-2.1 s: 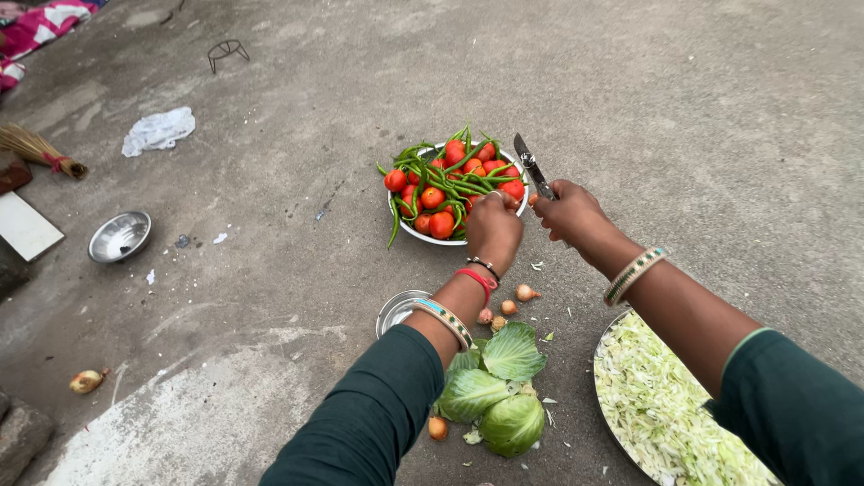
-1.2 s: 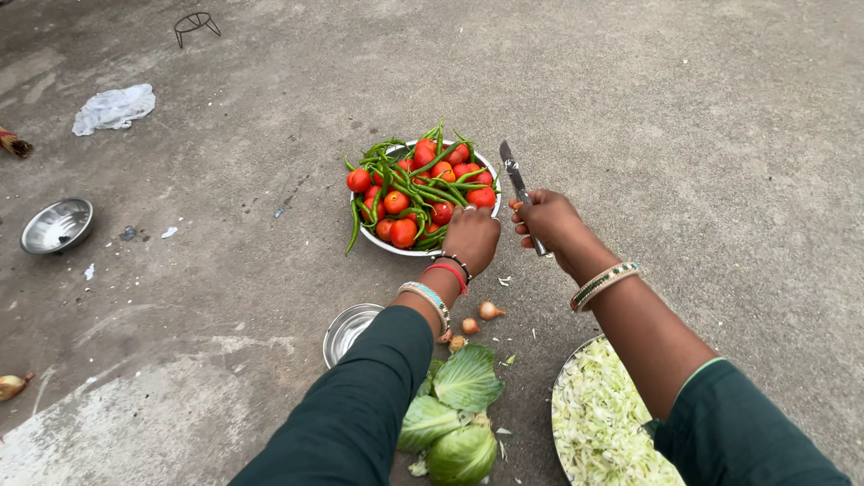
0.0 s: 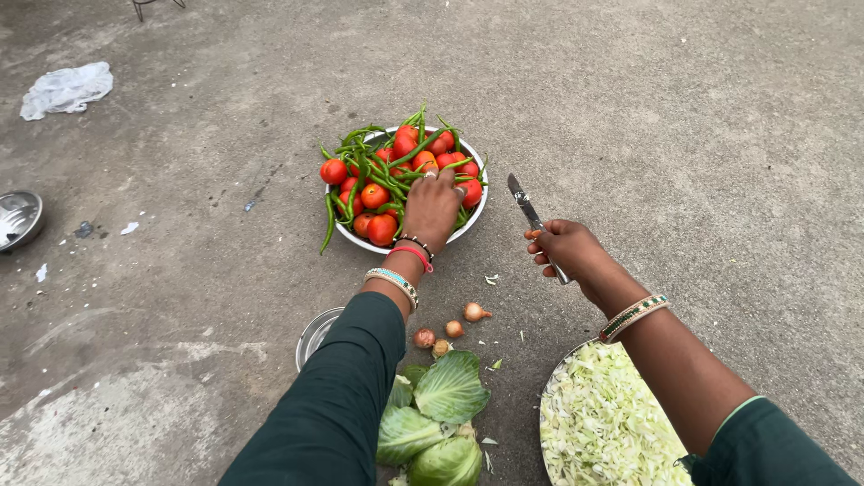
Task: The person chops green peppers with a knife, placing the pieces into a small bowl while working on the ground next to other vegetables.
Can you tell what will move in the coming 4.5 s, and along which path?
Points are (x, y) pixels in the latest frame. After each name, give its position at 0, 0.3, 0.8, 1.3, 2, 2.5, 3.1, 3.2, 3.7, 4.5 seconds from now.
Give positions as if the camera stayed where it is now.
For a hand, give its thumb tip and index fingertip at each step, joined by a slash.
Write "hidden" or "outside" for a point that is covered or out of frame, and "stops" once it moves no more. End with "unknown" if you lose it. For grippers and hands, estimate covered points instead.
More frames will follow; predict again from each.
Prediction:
small steel knife: (535, 224) (541, 233) (576, 239) (566, 240) (580, 240) (577, 306) (546, 291) (542, 291) (552, 293) (378, 295)
green chili pepper: hidden hidden hidden hidden (518, 198) (559, 303) (546, 297) (543, 295) (534, 302) (377, 341)
left hand: (454, 201)/(452, 204) (491, 170)/(494, 163) (472, 183)/(469, 178) (458, 216)/(455, 220) (513, 205)/(515, 194) (557, 314)/(558, 309) (549, 308)/(555, 306) (543, 306)/(549, 306) (528, 311)/(540, 300) (380, 319)/(393, 314)
right hand: (538, 236)/(528, 241) (543, 242)/(533, 246) (576, 248)/(568, 256) (566, 248)/(557, 257) (588, 249)/(572, 253) (571, 317)/(572, 328) (557, 310)/(552, 331) (548, 308)/(545, 331) (544, 306)/(550, 316) (389, 310)/(412, 309)

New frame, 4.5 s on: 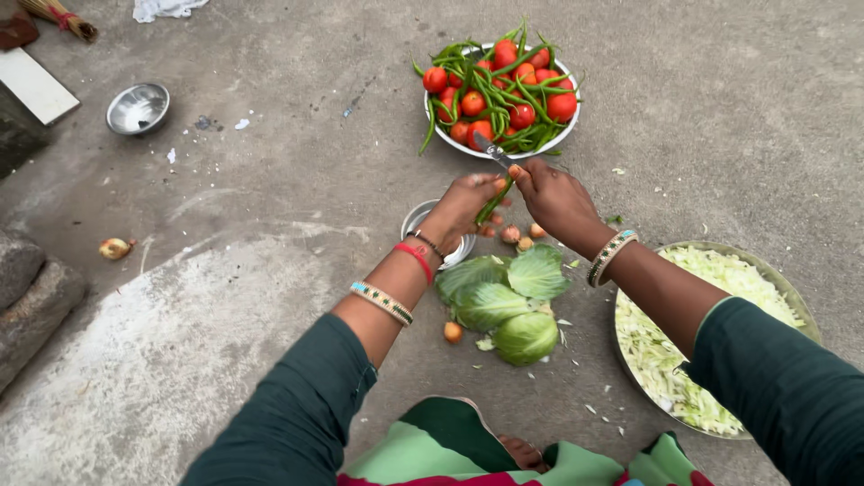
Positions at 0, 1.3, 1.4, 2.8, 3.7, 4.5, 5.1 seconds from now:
small steel knife: (504, 161) (626, 220) (642, 221) (699, 240) (723, 242) stops
small steel bowl: (436, 234) (536, 214) (542, 215) (685, 261) stops
large plate of shredded cabbage: (717, 339) (724, 330) (738, 336) outside stops
green chili pepper: (494, 203) (596, 223) (610, 224) (706, 250) (677, 255) (690, 255) (695, 252)
left hand: (499, 185)/(506, 185) (496, 210)/(496, 202) (504, 210)/(503, 201) (683, 253)/(685, 257) (669, 264)/(664, 254) (673, 264)/(683, 253) (684, 258)/(697, 256)
right hand: (515, 171)/(528, 178) (620, 225)/(614, 239) (639, 226)/(630, 245) (693, 256)/(696, 269) (706, 247)/(701, 256) (697, 256)/(712, 258) (702, 252)/(713, 261)

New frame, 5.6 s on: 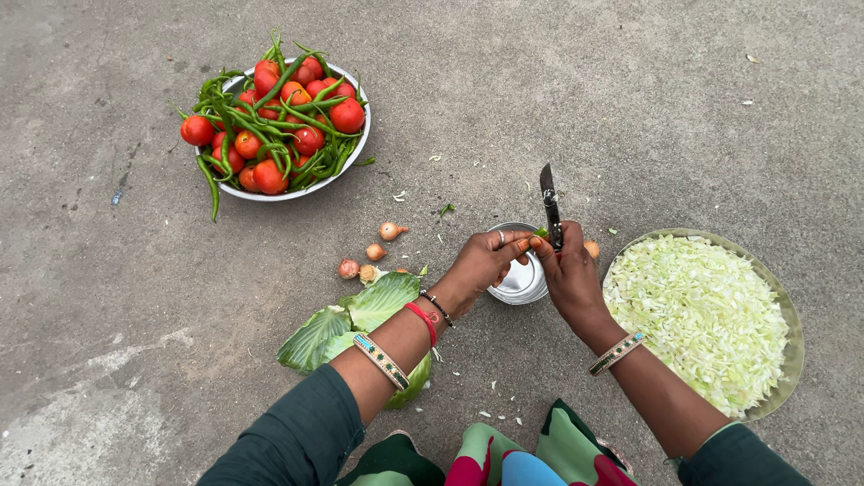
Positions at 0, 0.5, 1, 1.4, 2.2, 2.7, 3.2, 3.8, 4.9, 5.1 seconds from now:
small steel knife: (553, 217) (535, 221) (548, 214) (525, 230) (524, 225) (555, 239) (546, 245) (519, 247) (528, 246) (530, 246)
green chili pepper: (537, 236) (538, 237) (530, 238) (536, 237) (542, 228) (523, 243) (511, 253) (514, 253) (501, 248) (507, 251)
left hand: (524, 244)/(537, 240) (525, 245)/(535, 242) (517, 254)/(524, 250) (515, 249)/(528, 252) (512, 247)/(522, 248) (490, 248)/(497, 252) (506, 264)/(505, 251) stops
right hand: (534, 239)/(552, 239) (536, 242)/(547, 252) (552, 225)/(553, 251) (530, 252)/(534, 257) (528, 250)/(528, 263) (556, 239)/(540, 247) (547, 243)/(532, 257) (523, 252)/(521, 274) (529, 253)/(533, 278) (517, 252)/(523, 271)

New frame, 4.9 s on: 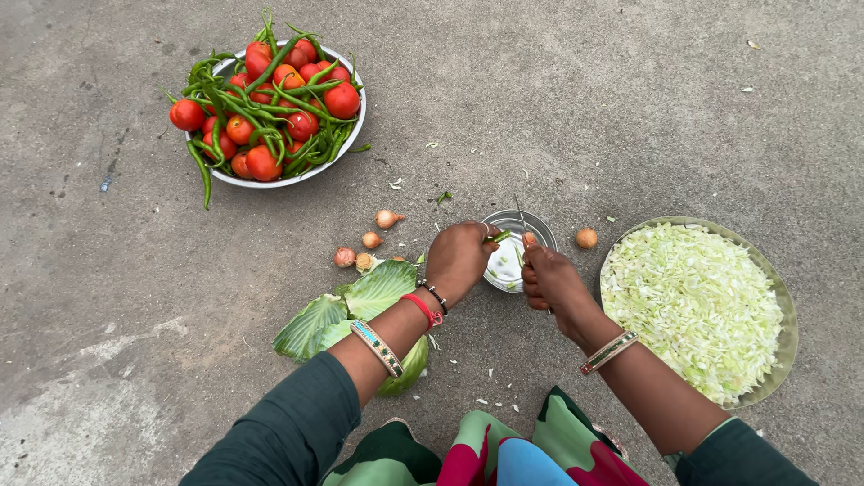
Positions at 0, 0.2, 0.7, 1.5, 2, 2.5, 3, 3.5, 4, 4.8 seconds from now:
green chili pepper: (499, 238) (506, 240) (516, 239) (504, 238) (511, 241) (514, 244) (506, 240) (518, 236) (527, 235) (516, 241)
right hand: (528, 242)/(531, 267) (516, 241)/(522, 260) (520, 238)/(525, 263) (515, 238)/(525, 261) (518, 237)/(516, 260) (526, 233)/(535, 264) (531, 238)/(529, 264) (512, 251)/(540, 243) (520, 246)/(539, 250) (514, 246)/(516, 266)

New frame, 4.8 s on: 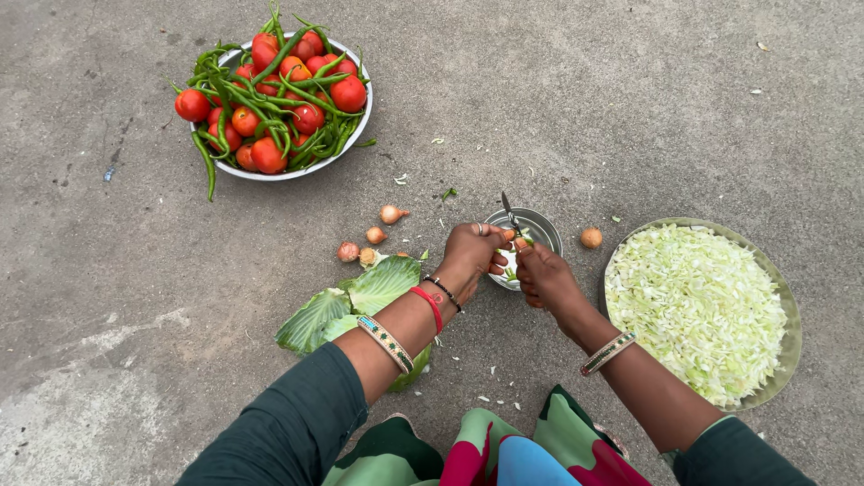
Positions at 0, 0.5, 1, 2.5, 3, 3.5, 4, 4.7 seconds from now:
small steel knife: (518, 234) (524, 240) (520, 239) (544, 201) (487, 167) (449, 144) (424, 106) (381, 89)
left hand: (504, 235)/(511, 238) (504, 238)/(510, 243) (509, 241)/(514, 244) (508, 233)/(510, 220) (470, 199)/(470, 184) (422, 170)/(423, 162) (405, 122)/(405, 113) (350, 93)/(342, 89)
right hand: (520, 244)/(521, 264) (525, 236)/(523, 265) (523, 232)/(531, 266) (550, 234)/(556, 217) (491, 192)/(486, 184) (449, 165)/(444, 162) (426, 129)/(421, 125) (384, 112)/(378, 107)

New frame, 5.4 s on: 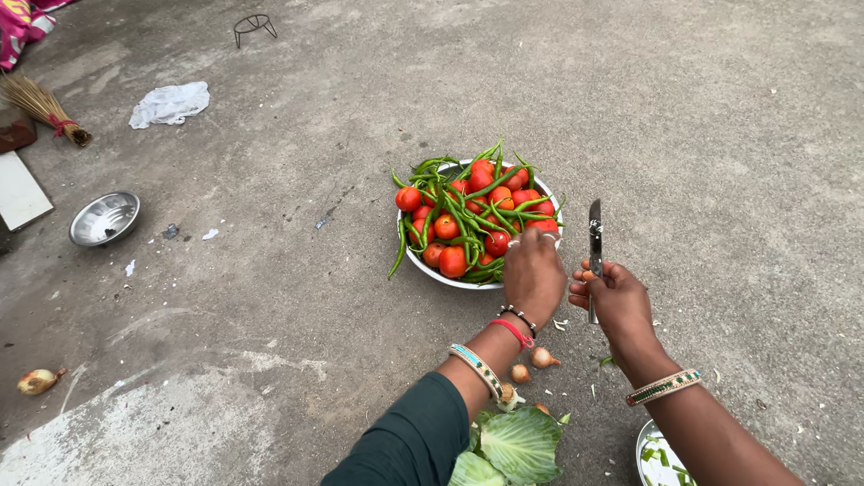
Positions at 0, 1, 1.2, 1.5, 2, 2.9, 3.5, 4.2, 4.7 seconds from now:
small steel knife: (595, 259) (598, 279) (598, 280) (597, 282) (602, 288) (645, 316) (651, 324) (659, 325) (708, 378)
left hand: (553, 251)/(551, 242) (502, 275)/(503, 267) (496, 268)/(495, 267) (502, 264)/(504, 260) (515, 267)/(516, 264) (515, 229)/(512, 226) (528, 248)/(526, 250) (570, 248)/(575, 239) (621, 326)/(627, 328)
right hand: (590, 276)/(583, 267) (594, 294)/(584, 286) (594, 295)/(587, 289) (592, 294)/(584, 289) (599, 302)/(590, 296) (643, 329)/(631, 323) (650, 338)/(637, 331) (660, 341)/(644, 335) (711, 396)/(688, 386)

